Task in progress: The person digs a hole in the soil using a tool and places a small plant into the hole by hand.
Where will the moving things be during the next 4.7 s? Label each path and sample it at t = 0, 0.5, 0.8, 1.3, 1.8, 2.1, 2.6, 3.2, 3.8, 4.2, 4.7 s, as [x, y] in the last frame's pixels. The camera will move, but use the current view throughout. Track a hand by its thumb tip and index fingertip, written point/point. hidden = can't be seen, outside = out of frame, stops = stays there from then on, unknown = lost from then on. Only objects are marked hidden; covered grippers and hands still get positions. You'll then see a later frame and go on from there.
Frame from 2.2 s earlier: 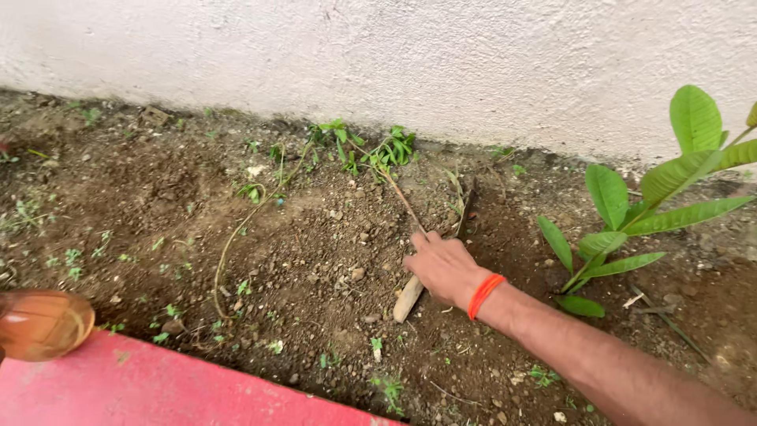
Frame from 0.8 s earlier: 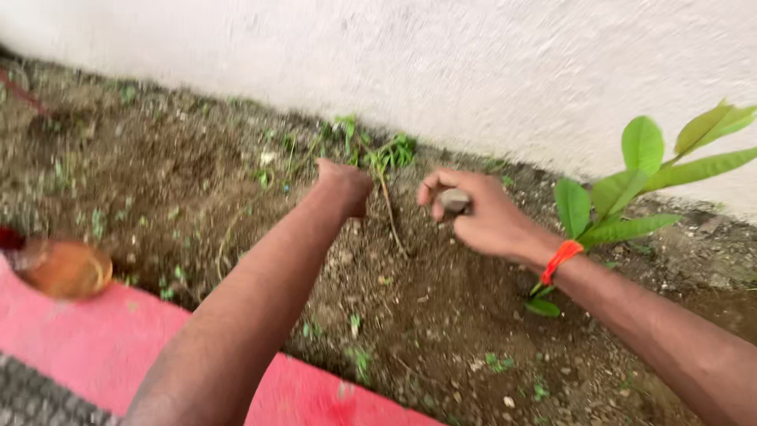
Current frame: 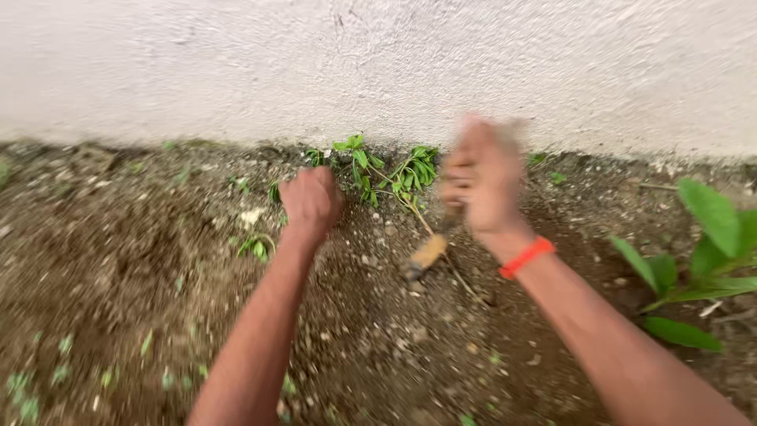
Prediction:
wooden-handled hand trowel: [454, 215] [462, 203] [442, 175] [329, 156] [385, 139] [365, 116] [378, 161] [380, 157] [439, 116] [388, 151] [339, 198]
plant cutting with long curved green stem: [274, 245] [274, 245] [274, 245] [274, 245] [243, 213] [277, 203] [265, 171] [294, 164] stops
left hand: [326, 191]/[325, 200] [317, 171]/[306, 165] [318, 171]/[304, 165] [313, 157]/[304, 146] [295, 196]/[292, 192] [290, 207]/[280, 217] [269, 170]/[268, 156] [351, 224]/[351, 207] [391, 204]/[376, 196] [386, 187]/[387, 186] [391, 172]/[393, 170]
right hand: [474, 116]/[474, 158] [506, 144]/[506, 176] [476, 107]/[484, 139] [292, 149]/[318, 161] [389, 60]/[391, 81] [407, 41]/[386, 88] [383, 120]/[396, 145] [383, 118]/[393, 140] [435, 49]/[447, 63] [385, 103]/[395, 136] [326, 204]/[351, 219]

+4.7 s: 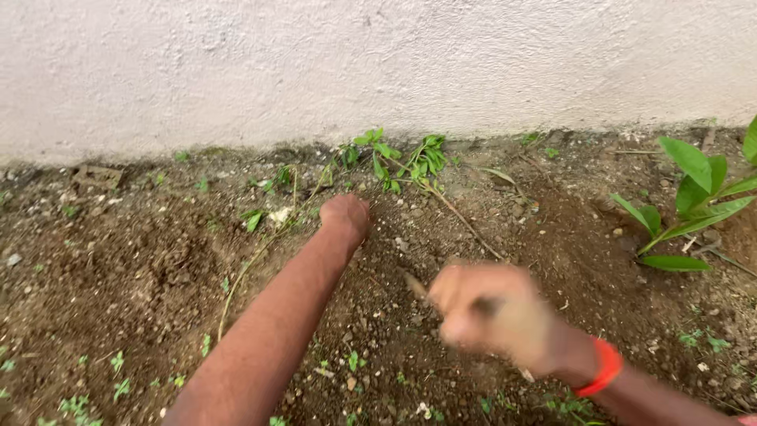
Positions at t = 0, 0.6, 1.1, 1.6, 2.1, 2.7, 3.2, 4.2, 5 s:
wooden-handled hand trowel: [450, 298] [520, 187] [501, 321] [557, 211] [514, 243] [563, 171] [509, 240] [520, 246] [477, 234]
left hand: [361, 219]/[356, 214] [345, 235]/[344, 228] [343, 235]/[340, 230] [344, 235]/[344, 227] [354, 237]/[345, 226] [350, 233]/[340, 226] [349, 237]/[343, 226] [350, 234]/[343, 225] [349, 224]/[346, 213]
right hand: [452, 316]/[474, 318] [594, 86]/[589, 144] [546, 335]/[546, 360] [680, 156]/[636, 208] [575, 191]/[562, 224] [684, 111]/[645, 166] [571, 189]/[561, 221] [574, 195]/[569, 227] [506, 178]/[508, 214]

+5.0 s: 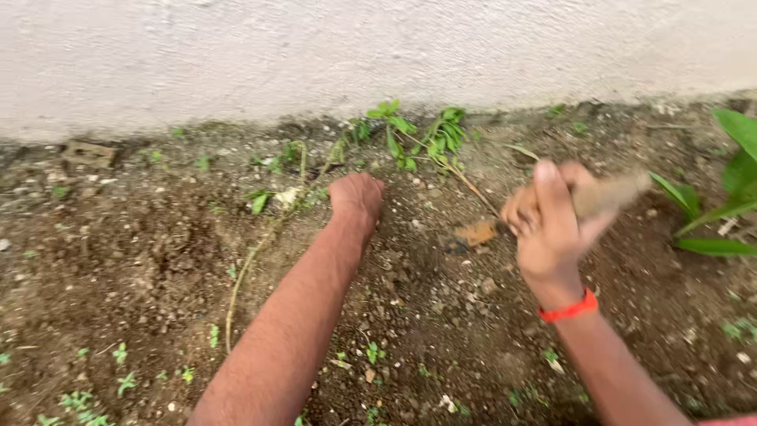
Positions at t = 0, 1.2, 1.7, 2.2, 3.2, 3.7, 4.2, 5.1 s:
wooden-handled hand trowel: [523, 220] [567, 236] [539, 238] [545, 168] [535, 262] [512, 235] [486, 358] [520, 251]
right hand: [561, 156]/[560, 198] [625, 162]/[612, 194] [597, 209]/[602, 205] [568, 71]/[580, 81] [610, 207]/[581, 253] [518, 160]/[522, 210] outside [533, 200]/[535, 244]

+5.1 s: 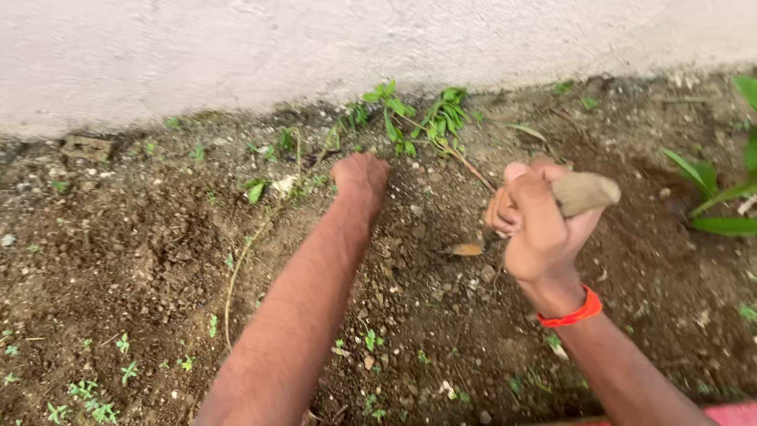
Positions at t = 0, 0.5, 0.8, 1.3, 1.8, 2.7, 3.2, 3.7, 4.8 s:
wooden-handled hand trowel: [509, 230] [480, 323] [539, 228] [525, 278] [499, 287] [547, 300] [538, 255] [530, 227] [598, 142]
right hand: [522, 175]/[524, 221] [471, 378]/[486, 386] [675, 161]/[586, 203] [561, 251]/[557, 284] [504, 297]/[502, 310] [582, 315]/[577, 344] [627, 228]/[567, 266] [565, 141]/[577, 197] [674, 3]/[684, 93]

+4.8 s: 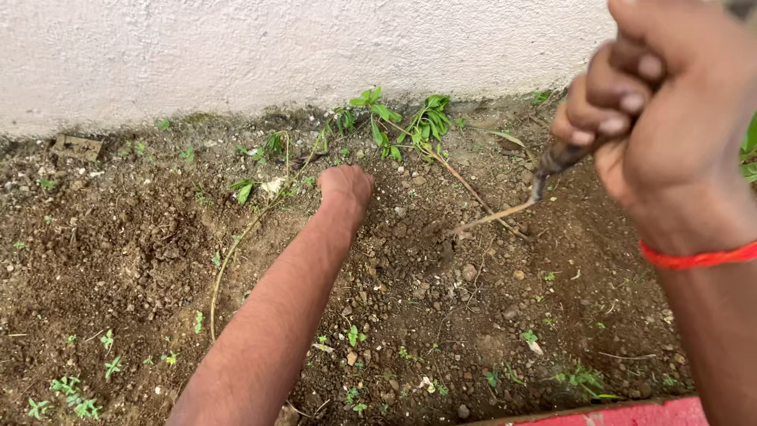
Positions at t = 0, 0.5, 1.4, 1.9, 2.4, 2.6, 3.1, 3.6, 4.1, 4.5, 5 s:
wooden-handled hand trowel: [565, 154] [512, 289] [547, 198] [524, 336] [472, 367] [499, 329] [511, 278] [494, 279] [471, 372] [453, 351] [480, 247]
right hand: [628, 30]/[640, 110] [551, 267]/[551, 303] [595, 103]/[613, 177] [603, 374]/[569, 390] outside [563, 345]/[527, 354] [602, 231]/[580, 286] [591, 248]/[553, 277] [491, 412]/outside [469, 382]/[472, 404] [538, 163]/[530, 208]

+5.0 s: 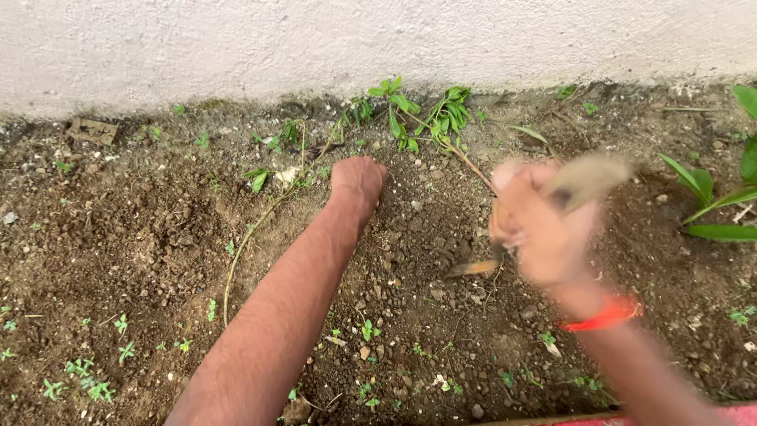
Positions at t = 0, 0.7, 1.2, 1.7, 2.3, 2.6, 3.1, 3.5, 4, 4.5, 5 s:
wooden-handled hand trowel: [511, 240] [492, 338] [593, 235] [541, 303] [555, 272] [565, 217] [495, 352] [522, 251] outside [526, 199] [563, 194]
left hand: [357, 190]/[360, 182] [359, 196]/[360, 186] [368, 197]/[361, 187] [369, 196]/[360, 188] [362, 195]/[364, 182] [367, 199]/[369, 182] [361, 193]/[363, 188] [361, 194]/[365, 185] [373, 192]/[361, 184] [375, 196]/[375, 188] [364, 200]/[360, 187]
right hand: [579, 154]/[566, 202] [496, 376]/[501, 386] [736, 166]/[698, 228] [570, 309]/[575, 338] [640, 232]/[616, 276] [600, 145]/[610, 208] [502, 382]/[502, 404] [537, 208]/[539, 227] outside/[626, 5] [553, 135]/[561, 175] [639, 99]/[624, 157]

